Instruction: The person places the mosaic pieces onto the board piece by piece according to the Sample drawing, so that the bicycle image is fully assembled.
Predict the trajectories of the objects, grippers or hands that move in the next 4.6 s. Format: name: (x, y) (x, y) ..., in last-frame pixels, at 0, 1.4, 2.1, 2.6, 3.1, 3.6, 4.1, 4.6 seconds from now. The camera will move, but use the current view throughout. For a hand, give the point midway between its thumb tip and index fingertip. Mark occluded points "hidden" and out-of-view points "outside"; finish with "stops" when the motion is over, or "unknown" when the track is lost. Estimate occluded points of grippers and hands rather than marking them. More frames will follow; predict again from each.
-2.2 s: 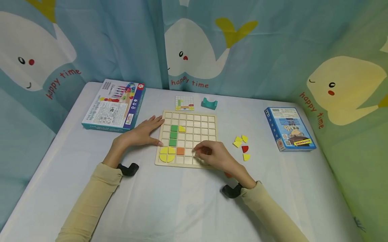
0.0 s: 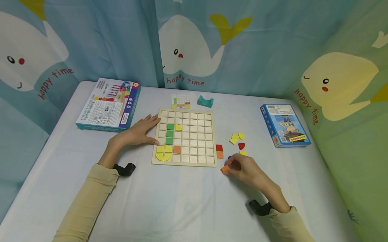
orange square tile: (226, 169) (198, 149) (186, 150) stops
right hand: (234, 169) (207, 147) (194, 149) (194, 150) (194, 151) (197, 151) (210, 152) (223, 153)

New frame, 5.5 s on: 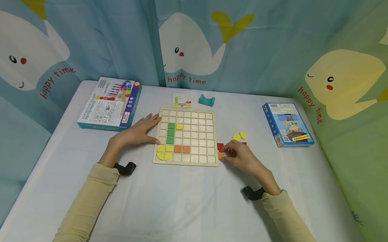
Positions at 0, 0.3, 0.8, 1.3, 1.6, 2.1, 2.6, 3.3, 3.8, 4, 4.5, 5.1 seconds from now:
orange square tile: (222, 155) (222, 155) (218, 152) (209, 150) (204, 150) (197, 149) stops
right hand: (229, 156) (229, 155) (226, 150) (217, 148) (212, 148) (205, 148) (202, 148) (202, 148) (199, 151) (200, 151) (203, 146) (218, 133)

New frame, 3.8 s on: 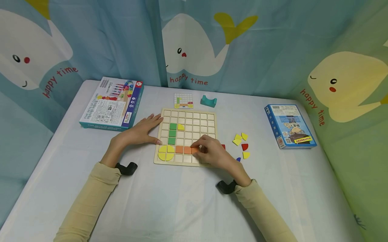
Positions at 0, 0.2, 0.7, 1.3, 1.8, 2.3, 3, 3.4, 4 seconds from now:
right hand: (201, 152) (202, 152) (204, 147) (219, 134) (235, 132) (250, 136) (253, 148) (251, 148) (248, 144)

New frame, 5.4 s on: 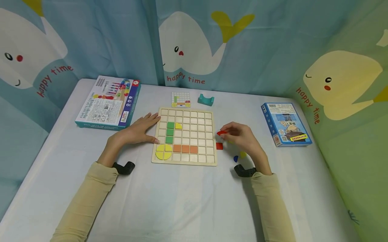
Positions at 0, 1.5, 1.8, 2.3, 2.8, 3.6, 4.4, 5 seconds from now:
red quarter-circle tile: (222, 132) (202, 143) stops
red square tile: (219, 146) (219, 146) (219, 146) (219, 146) (219, 146) (220, 145) (219, 135) (212, 136)
right hand: (229, 134) (210, 141) (210, 142) (222, 137) (228, 140) (227, 146) (227, 135) (221, 135)

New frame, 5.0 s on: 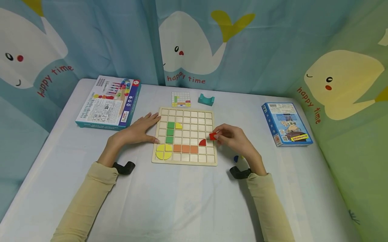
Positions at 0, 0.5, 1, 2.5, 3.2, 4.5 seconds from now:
yellow quarter-circle tile: hidden hidden hidden (232, 141) (233, 141) (220, 143)
right hand: (222, 135) (216, 139) (218, 140) (239, 140) (242, 141) (230, 141)

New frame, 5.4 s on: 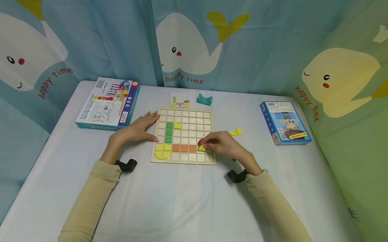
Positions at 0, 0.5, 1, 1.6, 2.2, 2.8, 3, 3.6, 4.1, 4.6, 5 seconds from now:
right hand: (210, 146) (210, 149) (209, 150) (208, 150) (219, 149) (238, 152) (241, 152) (252, 152) (251, 154) (249, 154) (245, 151)

